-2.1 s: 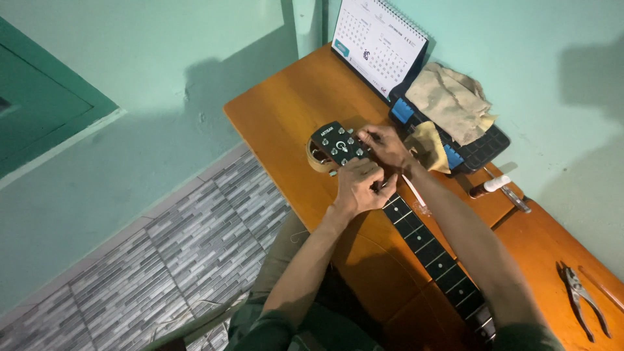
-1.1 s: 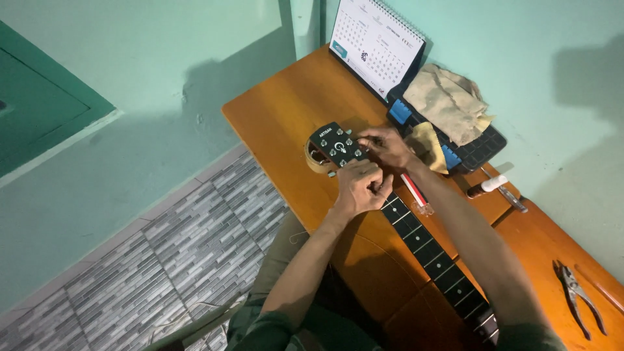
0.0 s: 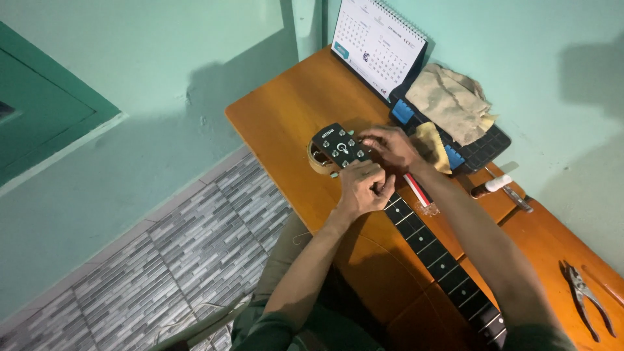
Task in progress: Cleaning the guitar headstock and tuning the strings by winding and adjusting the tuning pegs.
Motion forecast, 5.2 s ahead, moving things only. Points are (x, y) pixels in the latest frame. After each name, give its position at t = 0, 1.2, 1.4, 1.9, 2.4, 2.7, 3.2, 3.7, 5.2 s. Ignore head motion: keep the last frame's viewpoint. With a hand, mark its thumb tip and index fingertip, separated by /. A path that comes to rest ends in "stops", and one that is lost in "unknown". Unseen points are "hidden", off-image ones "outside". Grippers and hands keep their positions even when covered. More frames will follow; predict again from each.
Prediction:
left hand: (394, 175)/(374, 192) (396, 177)/(374, 194) (396, 177)/(373, 194) (396, 177)/(374, 195) (394, 176)/(372, 195) (389, 174)/(368, 192) (389, 172)/(373, 184) (385, 168)/(371, 153) (369, 175)/(360, 166)
right hand: (361, 141)/(356, 136) (358, 144)/(355, 140) (358, 139)/(363, 146) (356, 138)/(364, 152) (352, 137)/(361, 146) (359, 135)/(366, 148) (358, 142)/(364, 152) (356, 143)/(353, 139) (358, 136)/(364, 147)

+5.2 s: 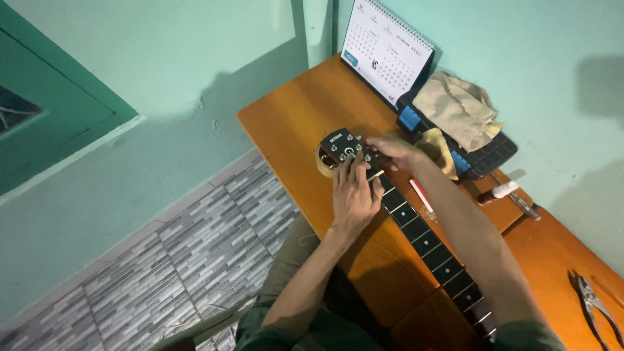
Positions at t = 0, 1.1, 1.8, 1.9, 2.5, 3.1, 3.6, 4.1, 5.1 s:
right hand: (366, 142)/(373, 153) (370, 152)/(363, 146) (366, 145)/(365, 149) (366, 150)/(362, 144) (368, 139)/(374, 151) (360, 144)/(374, 147) (364, 142)/(368, 150) (368, 138)/(364, 139) (370, 151)/(361, 143)

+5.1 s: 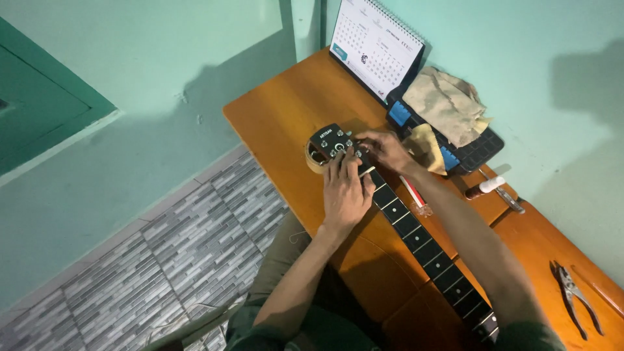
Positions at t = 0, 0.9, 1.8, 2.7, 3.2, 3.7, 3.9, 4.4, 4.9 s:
left hand: (368, 175)/(360, 164) (369, 175)/(361, 164) (370, 175)/(361, 165) (368, 176)/(360, 164) (369, 175)/(360, 164) (368, 176)/(360, 166) (365, 171)/(359, 166) (363, 165)/(357, 168) (354, 168)/(357, 162)
right hand: (360, 148)/(351, 139) (356, 138)/(357, 143) (357, 135)/(357, 147) (352, 136)/(363, 144) (358, 139)/(365, 151) (345, 144)/(345, 146) (354, 139)/(349, 146) (368, 129)/(364, 129) (357, 144)/(354, 145)

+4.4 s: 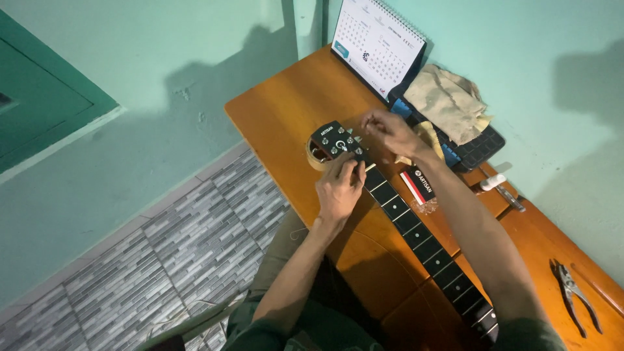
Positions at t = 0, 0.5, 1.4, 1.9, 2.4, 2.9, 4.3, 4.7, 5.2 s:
left hand: (363, 163)/(357, 166) (354, 166)/(357, 160) (355, 174)/(354, 166) stops
right hand: (367, 128)/(363, 127) (357, 143)/(354, 144) (355, 139)/(363, 150) (353, 144)/(352, 139) (354, 130)/(358, 141) (352, 134)/(362, 145) (356, 139)/(357, 148) (357, 133)/(361, 150) (355, 138)/(364, 144)

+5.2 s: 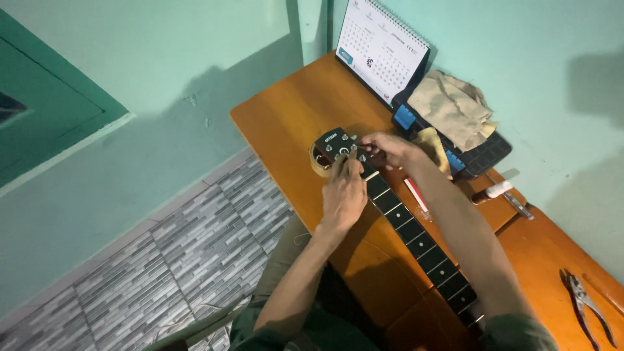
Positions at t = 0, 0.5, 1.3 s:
right hand: (361, 143)/(371, 149) (359, 151)/(357, 147) (365, 148)/(364, 151)

